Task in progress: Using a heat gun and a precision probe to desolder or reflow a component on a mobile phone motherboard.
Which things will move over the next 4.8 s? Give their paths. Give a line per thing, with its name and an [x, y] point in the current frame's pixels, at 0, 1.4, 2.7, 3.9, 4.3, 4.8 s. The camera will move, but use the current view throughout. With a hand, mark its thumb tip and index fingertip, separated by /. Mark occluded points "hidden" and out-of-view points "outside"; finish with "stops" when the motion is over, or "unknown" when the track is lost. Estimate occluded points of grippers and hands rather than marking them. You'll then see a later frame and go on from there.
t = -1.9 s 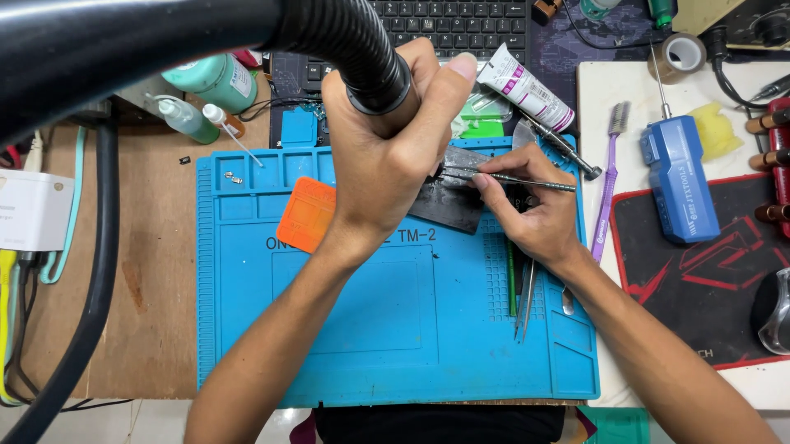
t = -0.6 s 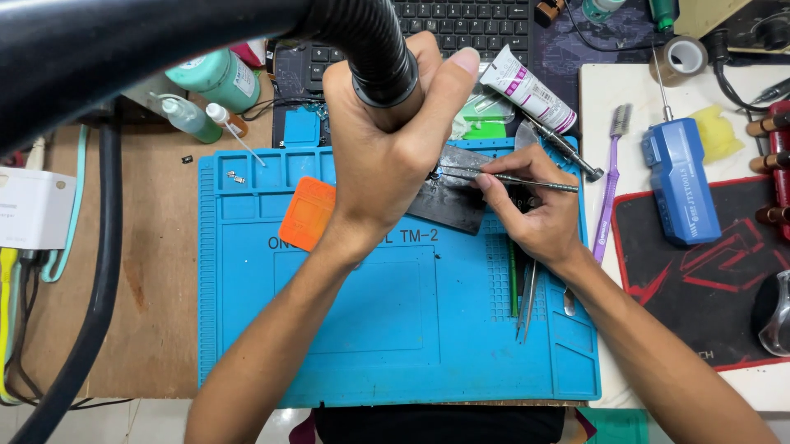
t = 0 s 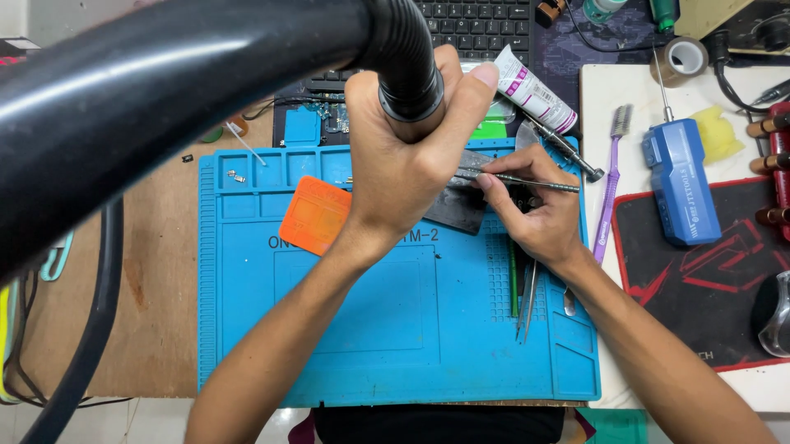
black hot air gun with hose: [411, 96] [422, 99] [414, 94] [418, 99] [421, 99] [434, 102]
left hand: [490, 68]/[418, 133] [499, 74]/[433, 138] [493, 69]/[422, 132] [496, 71]/[430, 135] [498, 72]/[432, 136] [508, 79]/[438, 141]

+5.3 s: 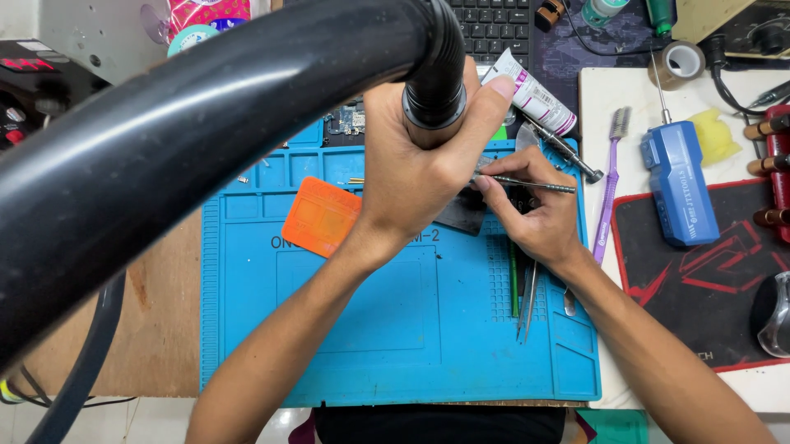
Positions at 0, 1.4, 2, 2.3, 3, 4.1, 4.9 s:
black hot air gun with hose: [433, 104] [434, 104] [420, 98] [414, 95] [414, 94] [411, 95] [391, 81]
left hand: [509, 78]/[439, 140] [510, 80]/[434, 141] [498, 71]/[432, 136] [495, 68]/[425, 130] [491, 67]/[423, 134] [490, 68]/[421, 131] [472, 54]/[407, 122]

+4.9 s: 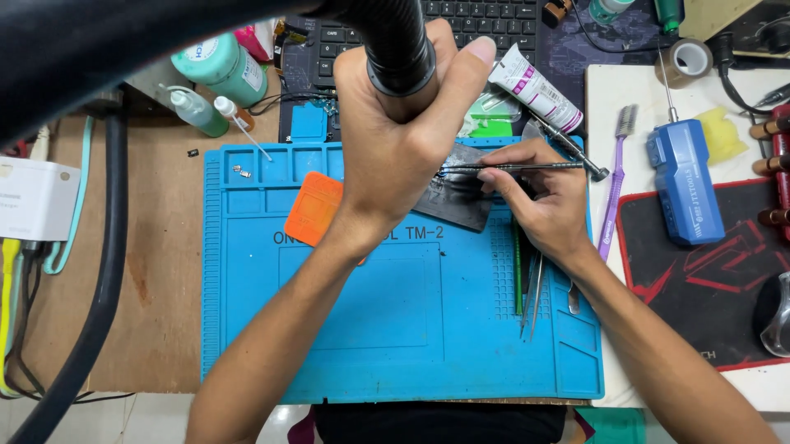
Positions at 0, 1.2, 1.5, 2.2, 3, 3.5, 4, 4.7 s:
black hot air gun with hose: [402, 72] [408, 74] [408, 75] [408, 74] [424, 87] [414, 76] stops
left hand: [487, 45]/[418, 115] [492, 47]/[419, 115] [491, 45]/[417, 114] [491, 49]/[420, 114] [502, 57]/[434, 124] [495, 51]/[421, 118] stops

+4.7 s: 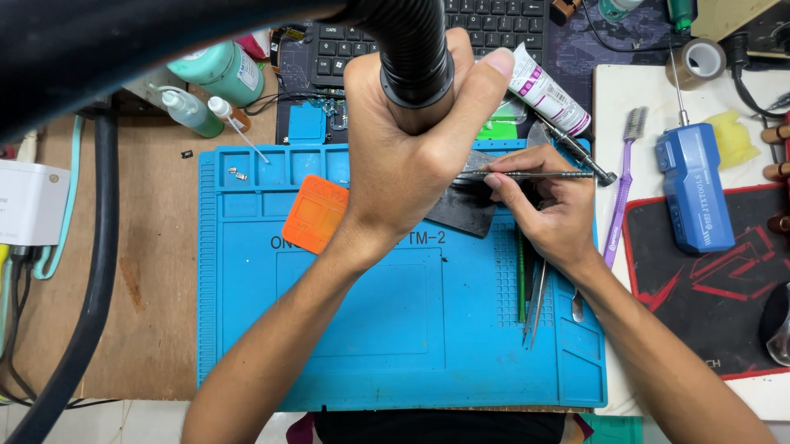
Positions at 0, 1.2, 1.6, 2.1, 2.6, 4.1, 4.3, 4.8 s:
black hot air gun with hose: [416, 84] [428, 90] [422, 85] [430, 88] [432, 93] [422, 83] stops

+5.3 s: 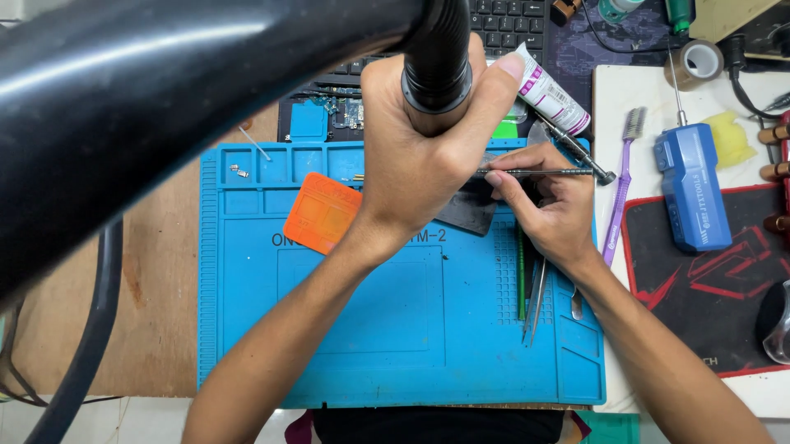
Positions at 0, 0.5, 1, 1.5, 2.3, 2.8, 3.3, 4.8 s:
black hot air gun with hose: [436, 88] [439, 87] [430, 84] [431, 83] [422, 79] [424, 80] stops

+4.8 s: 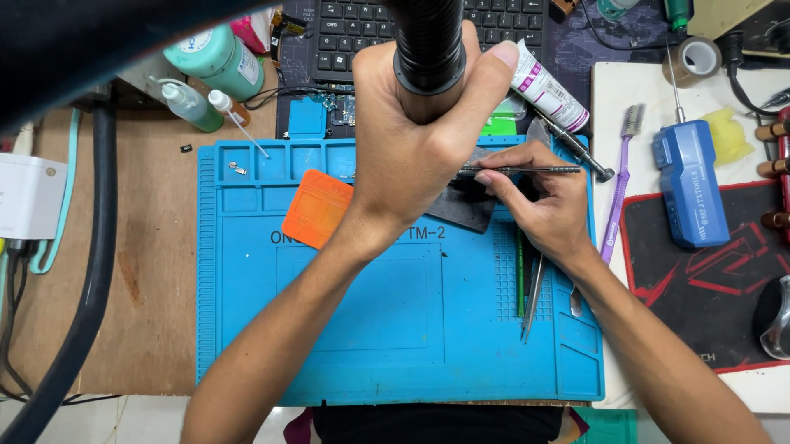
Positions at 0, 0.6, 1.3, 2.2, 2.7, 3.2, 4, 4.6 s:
black hot air gun with hose: [430, 70] [424, 68] [424, 69] [429, 77] [430, 78] [437, 77] [444, 86] [448, 91]
left hand: [509, 49]/[435, 120] [510, 48]/[431, 117] [510, 48]/[431, 117] [513, 50]/[439, 119] [512, 51]/[439, 120] [514, 54]/[435, 122] [523, 58]/[451, 124] [526, 61]/[452, 128]
right hand: [482, 174]/[486, 164] [482, 173]/[486, 164] [482, 173]/[487, 163] [492, 167]/[493, 163] stops

